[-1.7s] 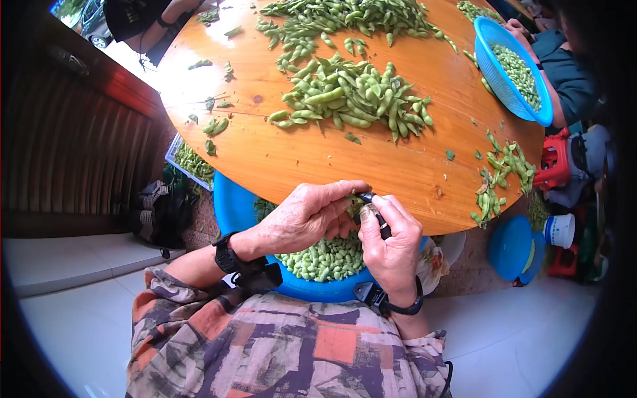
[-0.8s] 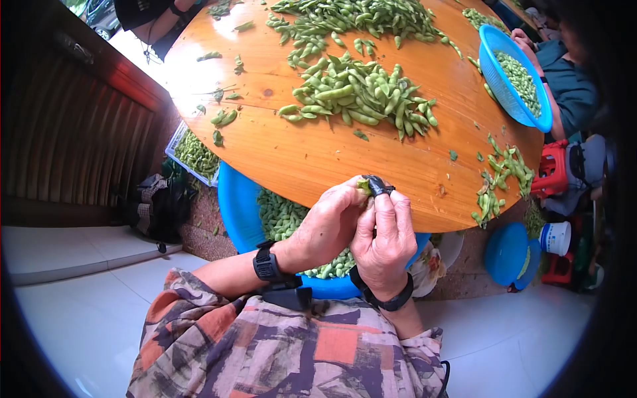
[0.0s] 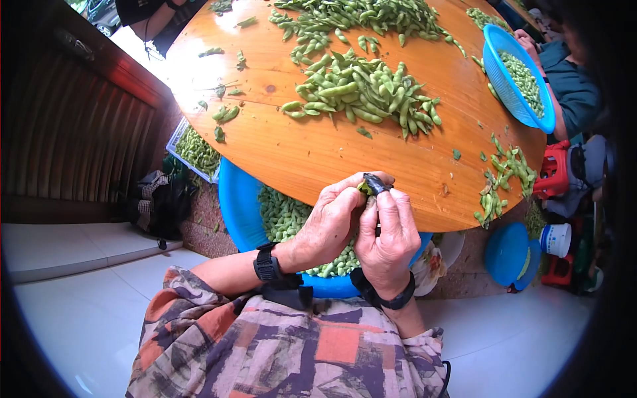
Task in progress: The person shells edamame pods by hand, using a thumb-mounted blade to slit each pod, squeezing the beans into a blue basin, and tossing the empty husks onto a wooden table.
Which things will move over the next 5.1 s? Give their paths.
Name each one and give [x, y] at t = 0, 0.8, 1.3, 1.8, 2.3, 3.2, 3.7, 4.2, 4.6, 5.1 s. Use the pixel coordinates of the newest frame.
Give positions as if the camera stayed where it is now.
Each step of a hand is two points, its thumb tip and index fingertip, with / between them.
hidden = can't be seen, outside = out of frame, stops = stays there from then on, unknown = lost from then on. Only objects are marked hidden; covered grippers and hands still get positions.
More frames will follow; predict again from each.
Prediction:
green edamame pod: [365, 187] [365, 184] [396, 214] hidden hidden hidden hidden hidden hidden hidden
green edamame pod: [291, 105] [291, 105] [291, 105] [326, 142] [363, 185] [369, 202] [366, 196] [352, 192] [433, 253] hidden
left hand: [360, 191]/[385, 182] [357, 189]/[364, 196] [349, 237]/[360, 240] [289, 106]/[292, 98] [356, 182]/[362, 186] [358, 195]/[360, 198] [360, 197]/[357, 204] [348, 197]/[360, 189] [311, 188]/[316, 175] [269, 124]/[268, 118]
right hand: [375, 201]/[377, 190] [375, 199]/[370, 190] [412, 215]/[401, 208] [456, 235]/[451, 215] [374, 196]/[368, 182] [386, 199]/[376, 191] [373, 201]/[371, 192] [366, 200]/[365, 189] [462, 260]/[456, 247] [445, 234]/[441, 223]

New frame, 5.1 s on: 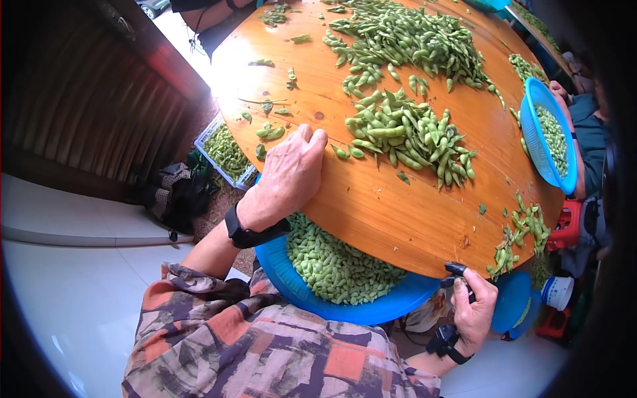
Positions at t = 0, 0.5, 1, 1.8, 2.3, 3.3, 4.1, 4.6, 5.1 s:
short green edamame pod: [340, 153] [343, 149] [396, 230] [396, 243] [429, 272] [468, 306] hidden hidden hidden
short green edamame pod: [357, 153] [357, 153] [357, 153] [357, 153] [357, 153] [355, 152] [399, 242] [398, 259] hidden
left hand: [314, 153]/[314, 146] [336, 150]/[345, 143] [393, 235]/[392, 223] [393, 243]/[392, 227] [346, 273]/[357, 269] [352, 149]/[364, 142] [397, 247]/[396, 245] [392, 257]/[394, 253] [360, 273]/[354, 268]
right hand: [458, 283]/[456, 272] [443, 286]/[442, 271] [405, 242]/[400, 227] [403, 251]/[399, 242] [406, 259]/[407, 249] [485, 298]/[489, 290] [405, 256]/[403, 241] [403, 267]/[402, 258] [387, 277]/[392, 263]

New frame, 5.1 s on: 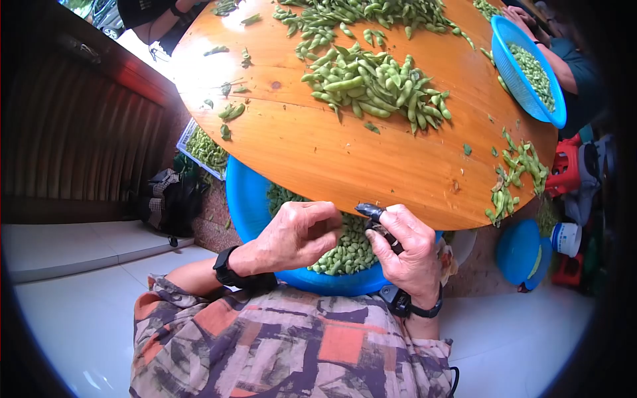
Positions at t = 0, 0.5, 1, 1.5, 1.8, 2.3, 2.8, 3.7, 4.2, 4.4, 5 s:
small thin edamame pod: hidden hidden [378, 185] [373, 196] [377, 204] [389, 221] [380, 227] [462, 254] hidden hidden hidden
green edamame pod: [323, 98] [323, 98] [323, 98] [323, 98] [323, 98] [323, 98] [323, 98] [323, 98] [339, 107] [383, 177] [389, 201]
left hand: [342, 235]/[335, 230] [320, 111]/[335, 102] [369, 185]/[369, 176] [369, 199]/[374, 189] [374, 207]/[375, 189] [385, 221]/[383, 185] [375, 228]/[374, 191] [379, 202]/[405, 185] [326, 112]/[331, 104] [370, 181]/[371, 183] [375, 197]/[375, 203]
right hand: [372, 235]/[374, 218] [478, 243]/[484, 227] [410, 211]/[405, 196] [371, 210]/[391, 188] [393, 218]/[395, 200] [393, 229]/[393, 222] [389, 228]/[381, 219] [471, 241]/[478, 230] [438, 212]/[438, 191] [397, 201]/[390, 178] [397, 205]/[391, 192]

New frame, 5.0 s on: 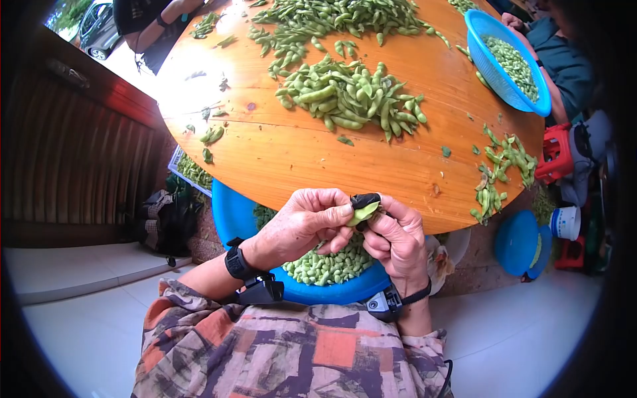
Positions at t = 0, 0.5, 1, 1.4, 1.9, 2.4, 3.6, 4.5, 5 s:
green edamame pod: [363, 213] [356, 210] [354, 223] hidden hidden hidden hidden hidden hidden
long green edamame pod: [317, 95] [317, 95] [317, 95] [317, 95] [357, 173] [347, 205] [337, 193] hidden hidden
green edamame pod: [347, 123] [347, 123] [347, 123] [347, 123] [347, 123] [347, 123] [347, 123] [341, 118] [354, 181]
left hand: [348, 210]/[349, 215] [348, 214]/[345, 228] [332, 228]/[348, 233] [305, 124]/[310, 112] [346, 191]/[342, 182] [336, 214]/[330, 214] [331, 198]/[350, 185] [317, 121]/[334, 112] [345, 194]/[344, 184]
right hand: [372, 216]/[365, 203] [360, 222]/[360, 214] [366, 231]/[365, 222] [469, 258]/[466, 242] [371, 200]/[364, 179] [358, 207]/[350, 200] [355, 208]/[352, 194] [444, 228]/[437, 209] [364, 201]/[358, 183]

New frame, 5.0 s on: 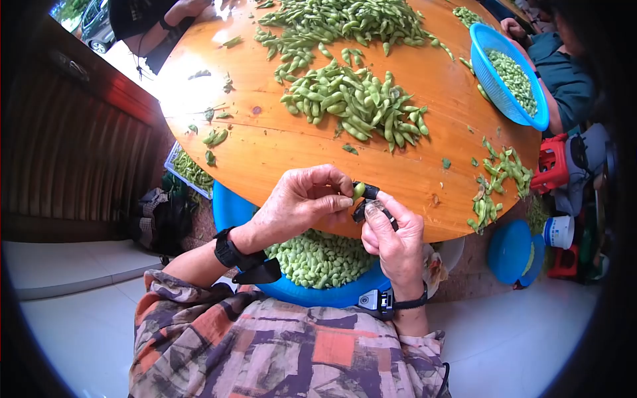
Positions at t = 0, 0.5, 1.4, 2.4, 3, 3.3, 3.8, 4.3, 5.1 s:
green edamame pod: [358, 190] [361, 211] [354, 204] hidden hidden hidden hidden hidden hidden
green edamame pod: [354, 130] [354, 130] [354, 130] [356, 124] [360, 199] [362, 202] [364, 218] [353, 205] [434, 264]
left hand: [351, 203]/[350, 193] [348, 219]/[345, 202] [350, 210]/[372, 195] [347, 133]/[350, 125] [356, 211]/[343, 207] [358, 213]/[344, 209] [370, 225]/[367, 209] [346, 206]/[366, 193] [336, 183]/[351, 175]
right hand: [368, 210]/[362, 191] [372, 219]/[361, 206] [364, 216]/[364, 202] [437, 234]/[432, 216] [369, 210]/[360, 195] [370, 213]/[359, 202] [372, 226]/[364, 215] [363, 218]/[365, 205] [467, 262]/[464, 248]

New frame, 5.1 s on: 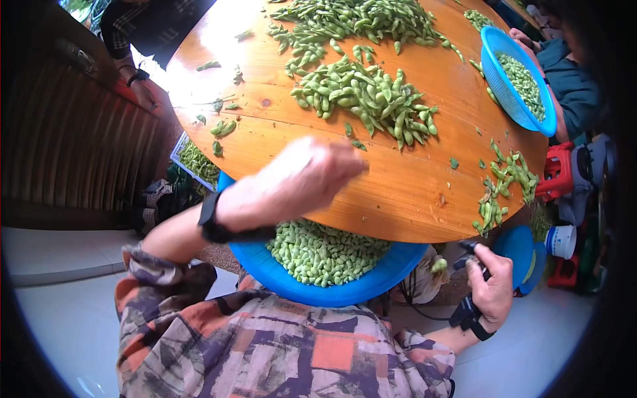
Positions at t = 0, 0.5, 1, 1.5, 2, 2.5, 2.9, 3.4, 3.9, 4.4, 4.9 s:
green edamame pod: [366, 122] [378, 130] [373, 194] [372, 211] [364, 203] [378, 219] hidden hidden hidden hidden hidden
plump green edamame pod: hidden hidden [371, 123] [371, 123] [371, 123] [371, 123] [378, 124] [398, 188] [375, 212] [371, 208] [359, 207]
left hand: [345, 178]/[360, 170] [367, 132]/[370, 128] [356, 200]/[355, 203] [370, 223]/[366, 220] [368, 209]/[371, 222] [355, 231]/[363, 240] [358, 130]/[370, 123] [383, 190]/[382, 195] [360, 202]/[363, 215] [365, 206]/[360, 221] [358, 209]/[370, 212]
right hand: [471, 264]/[469, 250] [432, 215]/[426, 195] [380, 207]/[370, 189] [378, 217]/[371, 208] [374, 215]/[374, 201] [393, 223]/[383, 214] [471, 268]/[467, 250] [406, 204]/[399, 181] [390, 214]/[381, 198] [382, 217]/[377, 209] [373, 218]/[375, 206]

